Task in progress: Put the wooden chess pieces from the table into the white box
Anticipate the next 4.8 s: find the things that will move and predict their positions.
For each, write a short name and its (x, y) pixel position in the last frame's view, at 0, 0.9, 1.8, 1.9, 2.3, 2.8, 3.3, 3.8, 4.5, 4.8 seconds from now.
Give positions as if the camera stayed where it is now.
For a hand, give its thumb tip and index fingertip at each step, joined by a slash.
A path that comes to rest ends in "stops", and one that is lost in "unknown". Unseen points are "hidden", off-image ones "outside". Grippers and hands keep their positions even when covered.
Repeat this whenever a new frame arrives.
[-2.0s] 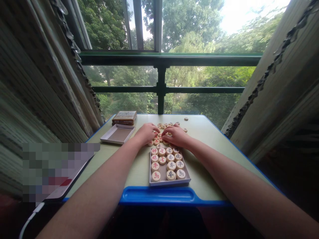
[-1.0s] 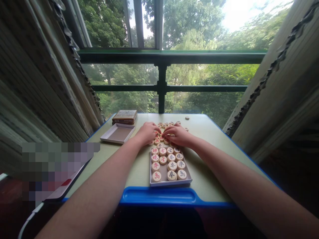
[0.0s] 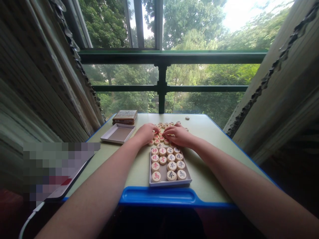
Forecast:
left hand: (152, 133)/(159, 133) (153, 131)/(159, 129) (154, 130)/(159, 129) (155, 130)/(159, 129) (154, 129)/(158, 130) (153, 130)/(158, 131) (145, 131)/(152, 128) (145, 144)/(149, 131) (147, 143)/(149, 134) (147, 142)/(148, 136)
right hand: (166, 135)/(163, 137) (162, 135)/(161, 135) (168, 130)/(165, 129) (168, 128)/(164, 127) (170, 123)/(168, 122) (169, 127)/(168, 127) (166, 126)/(164, 126) (153, 141)/(151, 139) (153, 138)/(153, 135) (153, 138)/(152, 136)

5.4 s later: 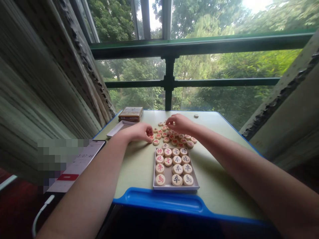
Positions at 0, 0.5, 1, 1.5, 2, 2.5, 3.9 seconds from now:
round wooden chess piece with red character: hidden (191, 143) (191, 143) (191, 140) (182, 134) (182, 132) (169, 150)
left hand: (152, 142)/(152, 136) (156, 132)/(157, 129) (170, 133)/(174, 131) (177, 135)/(177, 133) (183, 133)/(185, 133) (181, 133)/(185, 129) (171, 136)/(167, 142)
right hand: (168, 125)/(166, 126) (186, 126)/(181, 126) (195, 139)/(193, 138) (190, 145)/(189, 141) (181, 139)/(186, 135) (181, 138)/(182, 132) (169, 155)/(169, 150)

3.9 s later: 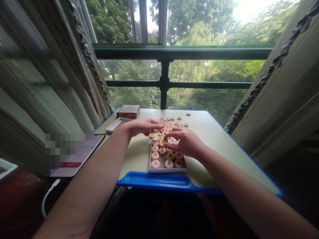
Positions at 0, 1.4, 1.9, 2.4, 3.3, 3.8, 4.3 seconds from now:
round wooden chess piece with red character: (163, 141) (162, 148) stops
left hand: (165, 128)/(161, 134) (167, 130)/(163, 135) (160, 117)/(157, 123) (162, 121)/(157, 125) (163, 122)/(158, 126) (162, 124)/(159, 125) (161, 135)/(163, 134)
right hand: (163, 144)/(164, 140) (162, 151)/(163, 148) (161, 152)/(163, 147) (162, 152)/(163, 148) (161, 152)/(162, 149) (166, 137)/(165, 140) (173, 129)/(170, 129)

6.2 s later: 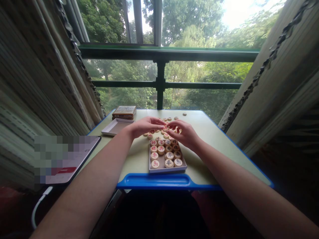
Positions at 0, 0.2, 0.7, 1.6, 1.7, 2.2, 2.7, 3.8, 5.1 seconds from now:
round wooden chess piece with red character: (165, 126) (166, 127) (162, 143) (162, 154) (162, 154) (162, 155) stops
left hand: (165, 129)/(167, 126) (165, 130)/(166, 128) (164, 124)/(162, 127) (165, 129)/(164, 131) (165, 130)/(164, 132) (165, 131)/(165, 132) (165, 132)/(165, 133) (165, 132)/(165, 133) (160, 145)/(153, 138)
right hand: (167, 131)/(167, 127) (167, 132)/(167, 126) (163, 147)/(163, 142) (163, 156)/(162, 152) (163, 157)/(162, 153) (163, 157)/(163, 153) (162, 157)/(162, 154) (165, 159)/(162, 163) (169, 164)/(164, 164)

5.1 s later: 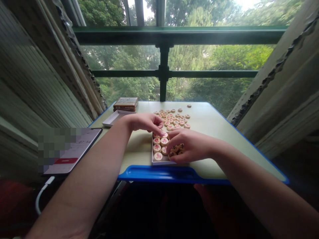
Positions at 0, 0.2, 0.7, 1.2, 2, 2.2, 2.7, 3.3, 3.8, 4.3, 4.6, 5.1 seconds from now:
round wooden chess piece with red character: hidden hidden hidden hidden (173, 122) (175, 122) (175, 119) (165, 142) (164, 147) stops
left hand: (163, 137)/(156, 129) (164, 136)/(156, 129) (169, 128)/(160, 126) (162, 123)/(165, 123) (163, 119)/(168, 119) (164, 120)/(167, 122) stops
right hand: (173, 157)/(168, 157) (174, 157)/(171, 158) (175, 138)/(172, 141) (178, 124)/(175, 123) (174, 122)/(171, 121) (172, 123)/(172, 123) (174, 119)/(174, 118) (165, 147)/(166, 143) (164, 151)/(165, 146) (166, 149)/(165, 149) (165, 149)/(166, 147) (166, 151)/(163, 149)

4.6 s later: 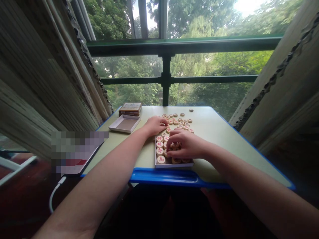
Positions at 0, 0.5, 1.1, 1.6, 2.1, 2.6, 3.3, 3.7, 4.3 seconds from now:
left hand: (167, 127)/(168, 126) (167, 127)/(168, 126) (166, 126)/(167, 123) (164, 126)/(167, 123) (159, 123)/(164, 121) (161, 124)/(167, 121) (165, 122)/(169, 122) (164, 121)/(169, 119) (165, 120)/(170, 118)
right hand: (167, 153)/(168, 151) (168, 154)/(166, 153) (175, 130)/(172, 130) (184, 127)/(179, 126) (181, 127)/(177, 127) (179, 128)/(174, 128) (174, 123)/(172, 124) (176, 125)/(173, 124) (175, 119)/(173, 115)

